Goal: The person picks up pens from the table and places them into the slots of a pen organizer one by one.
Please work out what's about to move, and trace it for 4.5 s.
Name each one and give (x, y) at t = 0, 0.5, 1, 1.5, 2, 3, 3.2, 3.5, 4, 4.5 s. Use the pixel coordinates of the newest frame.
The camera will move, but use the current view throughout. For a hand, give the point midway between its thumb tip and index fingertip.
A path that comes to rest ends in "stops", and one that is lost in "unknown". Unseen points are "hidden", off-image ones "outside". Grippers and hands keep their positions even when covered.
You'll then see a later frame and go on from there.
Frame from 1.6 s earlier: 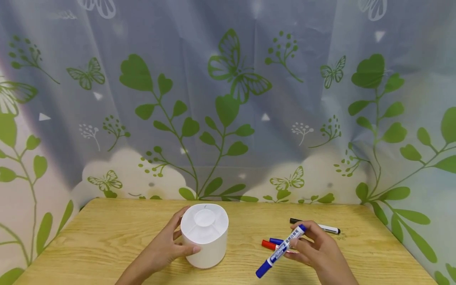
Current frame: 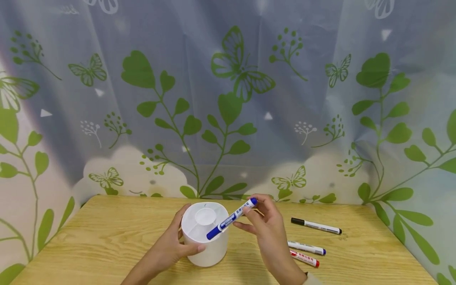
blue marker with blue label: (232, 219) (221, 230) (216, 230) (215, 235) (214, 237) (214, 237) (206, 237) stops
right hand: (243, 200) (230, 206) (225, 212) (223, 218) (219, 222) (224, 221) (235, 221) (253, 223) (278, 226) (295, 232)

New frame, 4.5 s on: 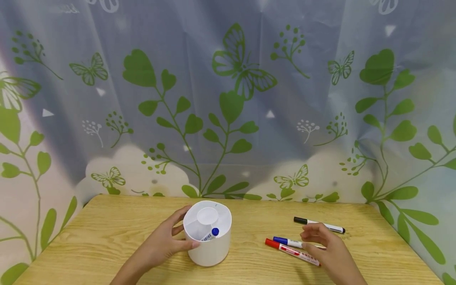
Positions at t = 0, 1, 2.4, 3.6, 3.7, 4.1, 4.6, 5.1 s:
red marker: (292, 252) (292, 252) (291, 252) (294, 241) (294, 241) (295, 239) stops
right hand: (298, 231) (306, 246) (303, 251) (303, 230) (304, 229) (304, 226) (304, 223) (304, 220)

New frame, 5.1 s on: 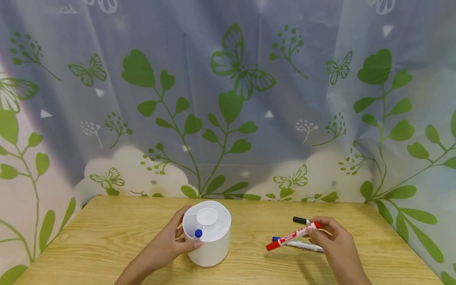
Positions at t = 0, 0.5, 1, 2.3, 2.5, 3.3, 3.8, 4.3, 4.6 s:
red marker: (294, 236) (289, 227) (278, 221) (235, 217) (230, 220) (223, 224) (222, 226) (223, 226) (215, 231)
right hand: (303, 220) (303, 212) (292, 206) (251, 202) (244, 204) (230, 212) (225, 217) (232, 214) (260, 217)

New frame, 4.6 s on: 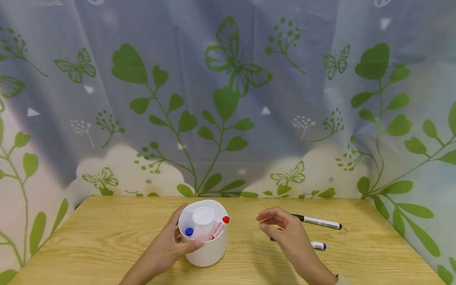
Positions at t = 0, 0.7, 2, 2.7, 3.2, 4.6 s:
white marker with blue cap: (317, 245) (317, 245) (296, 242) (296, 241) (296, 237) (284, 228)
right hand: (257, 215) (307, 227) (309, 238) (308, 241) (307, 235) (290, 212)

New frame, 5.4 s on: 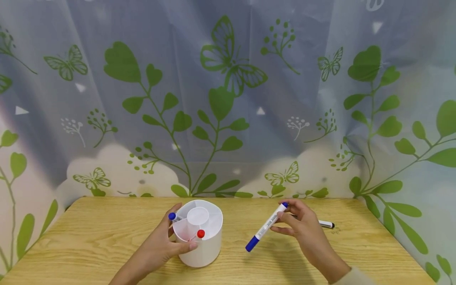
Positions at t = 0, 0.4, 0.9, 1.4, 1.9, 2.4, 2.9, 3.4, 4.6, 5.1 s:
white marker with blue cap: (267, 226) (259, 223) (251, 214) (240, 207) (230, 211) (223, 217) (218, 222) (215, 226) (213, 229) (212, 229)
right hand: (276, 203) (270, 199) (264, 192) (255, 189) (243, 192) (234, 196) (228, 204) (222, 211) (217, 217) (234, 213)

